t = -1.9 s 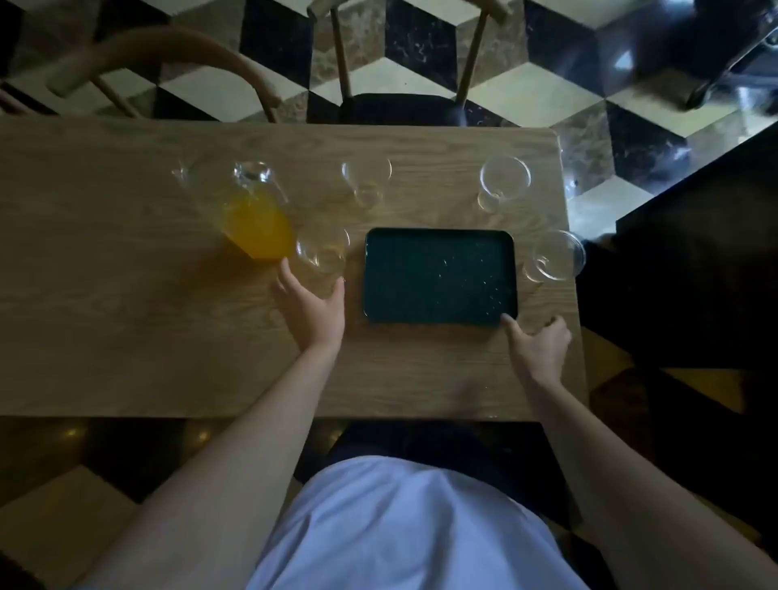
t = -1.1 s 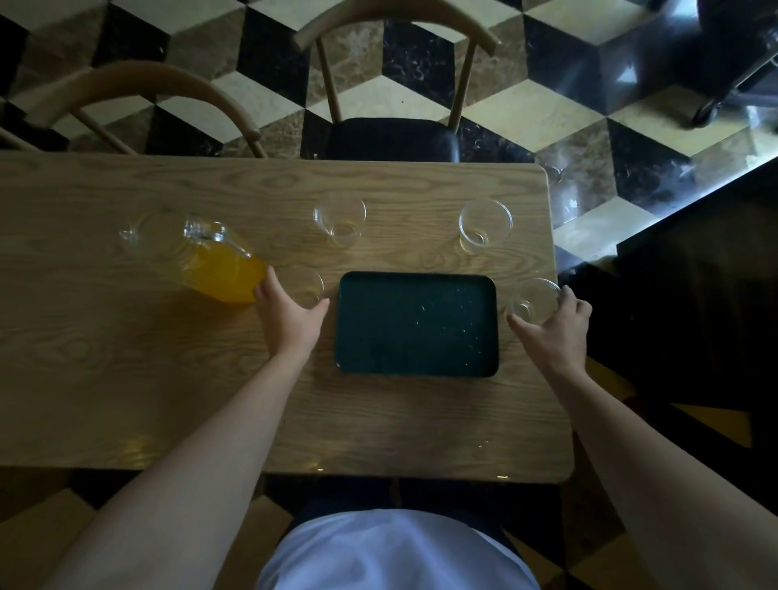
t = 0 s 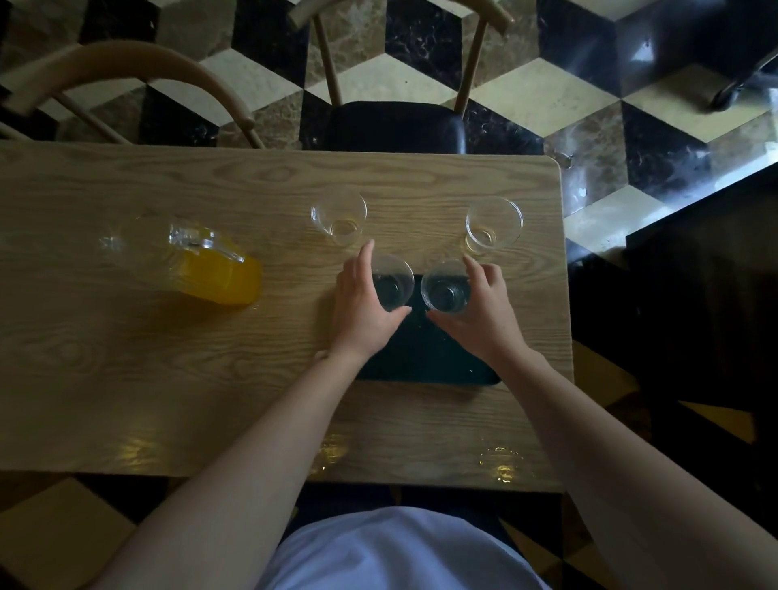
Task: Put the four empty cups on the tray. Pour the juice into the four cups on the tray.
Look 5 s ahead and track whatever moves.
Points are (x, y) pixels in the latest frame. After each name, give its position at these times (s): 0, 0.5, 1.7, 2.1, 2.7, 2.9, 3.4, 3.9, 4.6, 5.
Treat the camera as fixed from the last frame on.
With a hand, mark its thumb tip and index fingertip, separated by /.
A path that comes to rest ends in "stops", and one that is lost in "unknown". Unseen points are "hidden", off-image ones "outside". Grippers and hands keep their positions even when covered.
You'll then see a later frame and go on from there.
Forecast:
clear plastic cup: (340, 217) (340, 217) (368, 205) (393, 334) (394, 367) (395, 363) (388, 355) stops
clear plastic cup: (492, 225) (492, 225) (487, 220) (484, 326) (456, 370) (454, 362) stops
left hand: (410, 309)/(368, 242) (366, 255)/(307, 230) (390, 241)/(351, 149) (416, 364)/(368, 297) (413, 397)/(385, 332) (414, 393)/(384, 330) (403, 383)/(377, 318) (404, 373)/(365, 321) (114, 280)/(137, 264) (81, 272)/(129, 252)
right hand: (429, 313)/(468, 256) (479, 261)/(534, 227) (467, 249)/(511, 165) (462, 358)/(520, 282) (436, 394)/(468, 332) (435, 388)/(464, 324) (434, 385)/(459, 324) (428, 381)/(466, 319) (215, 258)/(223, 209) (186, 254)/(186, 246)

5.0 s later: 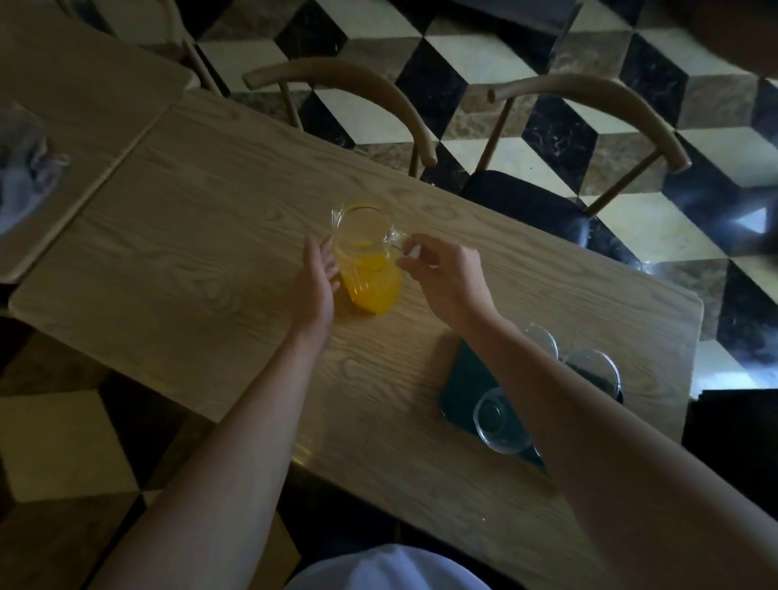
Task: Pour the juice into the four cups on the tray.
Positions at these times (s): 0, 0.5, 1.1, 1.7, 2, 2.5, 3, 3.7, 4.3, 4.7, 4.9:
left hand: (305, 240)/(331, 236) (361, 179)/(385, 180) (761, 291)/(764, 254) (737, 497)/(719, 474) (649, 510)/(669, 506) (590, 507)/(619, 511) (576, 502)/(610, 509) (583, 508)/(626, 518) stops
right hand: (399, 261)/(401, 254) (479, 208)/(477, 206) outside outside outside (723, 536)/(716, 527) (699, 524)/(692, 520) (697, 510)/(690, 507) (693, 508)/(690, 507) (691, 503)/(692, 508) (688, 501)/(691, 506)

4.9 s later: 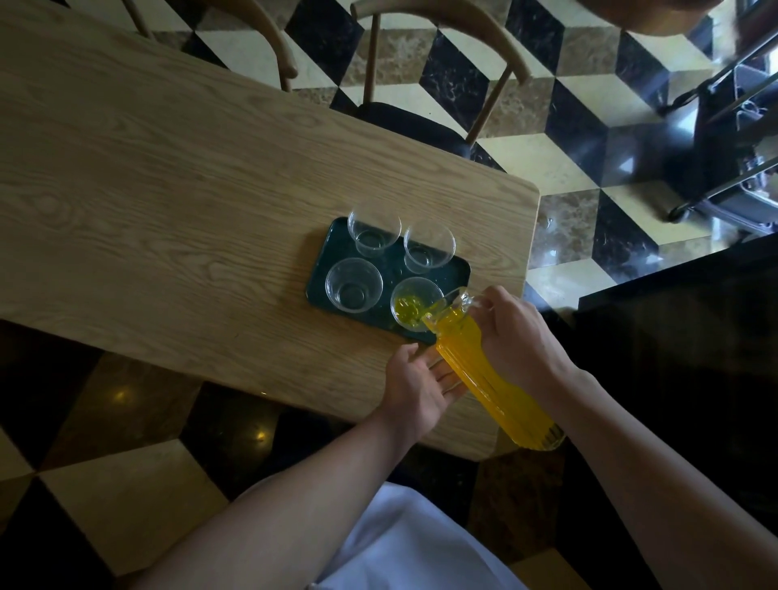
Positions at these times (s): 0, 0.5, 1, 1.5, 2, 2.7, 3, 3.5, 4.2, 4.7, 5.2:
left hand: (420, 345)/(456, 344) (424, 345)/(464, 345) (425, 340)/(465, 338) (428, 332)/(468, 329) (421, 336)/(461, 329) (423, 316)/(437, 313) (436, 286)/(461, 282) (433, 264)/(456, 273) (442, 261)/(461, 267) (438, 251)/(459, 271) (434, 248)/(459, 267)
right hand: (474, 301)/(481, 309) (476, 297)/(482, 305) (477, 291)/(483, 299) (482, 279)/(490, 288) (472, 281)/(480, 289) (501, 308)/(501, 306) (527, 289)/(529, 281) (503, 248)/(506, 245) (492, 221)/(496, 222) (479, 218)/(489, 224) (474, 220)/(482, 224)

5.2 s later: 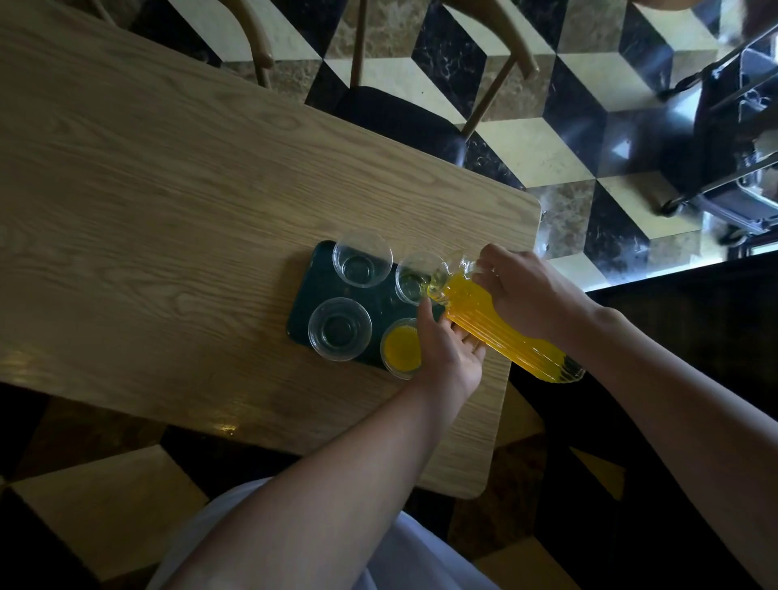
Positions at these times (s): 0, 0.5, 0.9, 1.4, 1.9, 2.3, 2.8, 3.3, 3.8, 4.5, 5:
left hand: (430, 292)/(456, 305) (430, 292)/(463, 303) (429, 290)/(464, 301) (428, 293)/(466, 302) (431, 285)/(475, 295) (439, 293)/(481, 296) (427, 283)/(455, 286) (407, 325)/(445, 327) (350, 362)/(388, 362) (338, 374)/(370, 369) (338, 375)/(372, 373)
right hand: (476, 269)/(485, 271) (473, 271)/(483, 271) (470, 268)/(484, 269) (471, 265)/(488, 268) (481, 259)/(496, 263) (490, 251)/(504, 253) (513, 245)/(518, 249) (500, 319)/(498, 324) (408, 358)/(414, 367) (371, 345)/(380, 349) (365, 341)/(377, 349)

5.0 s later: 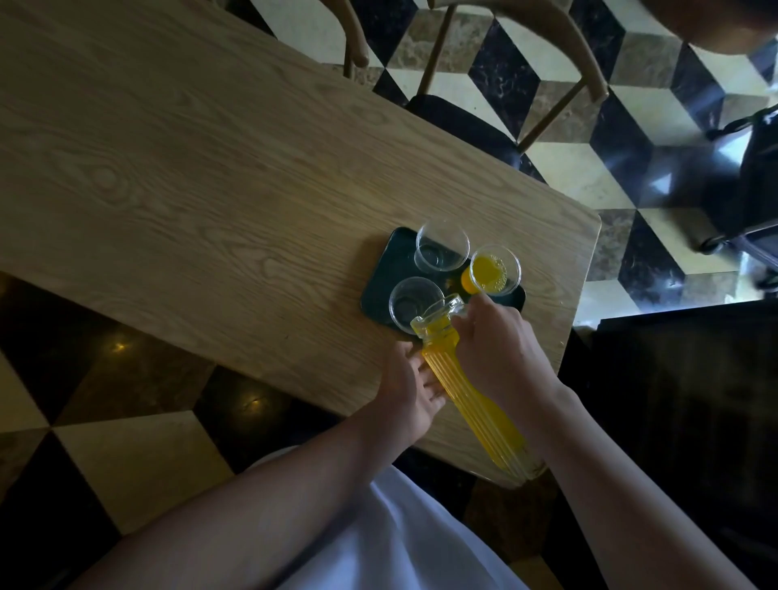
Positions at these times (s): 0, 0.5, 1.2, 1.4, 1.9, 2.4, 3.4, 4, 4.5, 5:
left hand: (416, 345)/(441, 351) (412, 345)/(441, 350) (412, 346)/(449, 350) (414, 346)/(451, 351) (416, 342)/(456, 347) (418, 338)/(455, 340) (441, 291)/(475, 298) (432, 274)/(460, 283) (428, 268)/(450, 282) (428, 275)/(452, 289)
right hand: (460, 311)/(467, 321) (457, 309)/(464, 318) (455, 303)/(464, 311) (458, 303)/(464, 307) (465, 298)/(476, 305) (473, 291)/(484, 301) (517, 272)/(515, 288) (497, 241)/(502, 261) (491, 226)/(499, 243) (488, 224)/(497, 240)

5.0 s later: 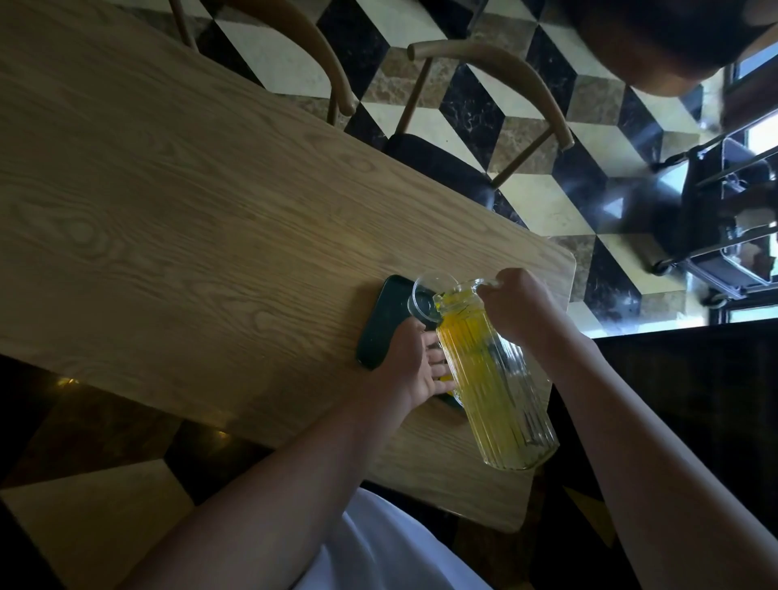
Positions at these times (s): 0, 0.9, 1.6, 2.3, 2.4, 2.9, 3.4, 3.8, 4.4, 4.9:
ribbed glass pitcher: (494, 378) (494, 378) (494, 378) (494, 378) (494, 378) (494, 378) (494, 378) (494, 378) (308, 230) (315, 195)
left hand: (428, 332)/(449, 341) (436, 341)/(447, 345) (445, 344)/(449, 345) (449, 332)/(467, 340) (450, 331)/(472, 338) (472, 330)/(488, 324) (463, 343)/(485, 335) (394, 271)/(433, 308) (276, 62)/(312, 185) (226, 171)/(285, 177)
right hand: (486, 284)/(496, 302) (486, 285)/(494, 299) (490, 277)/(500, 291) (488, 261)/(500, 269) (485, 260)/(501, 266) (478, 242)/(494, 252) (467, 255)/(477, 266) (461, 236)/(475, 257) (385, 155)/(370, 167) (374, 151)/(371, 166)

